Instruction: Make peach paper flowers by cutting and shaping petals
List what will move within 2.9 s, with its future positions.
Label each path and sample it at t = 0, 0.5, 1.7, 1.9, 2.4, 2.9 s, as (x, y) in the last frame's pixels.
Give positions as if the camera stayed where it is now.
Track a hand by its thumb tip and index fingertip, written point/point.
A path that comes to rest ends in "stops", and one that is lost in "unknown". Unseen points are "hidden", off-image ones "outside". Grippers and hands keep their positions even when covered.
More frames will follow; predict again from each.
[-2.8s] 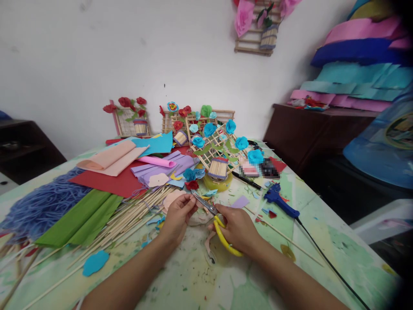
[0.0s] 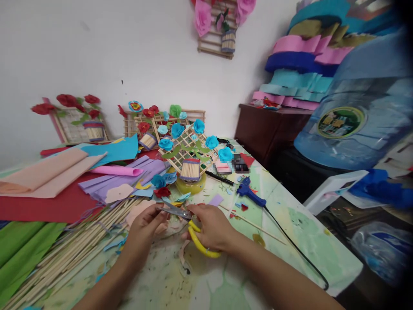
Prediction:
right hand: (182, 236)/(186, 215) (184, 232)/(186, 212) (184, 233)/(186, 217) (184, 234)/(187, 218) (184, 233)/(190, 224) (185, 233)/(188, 222)

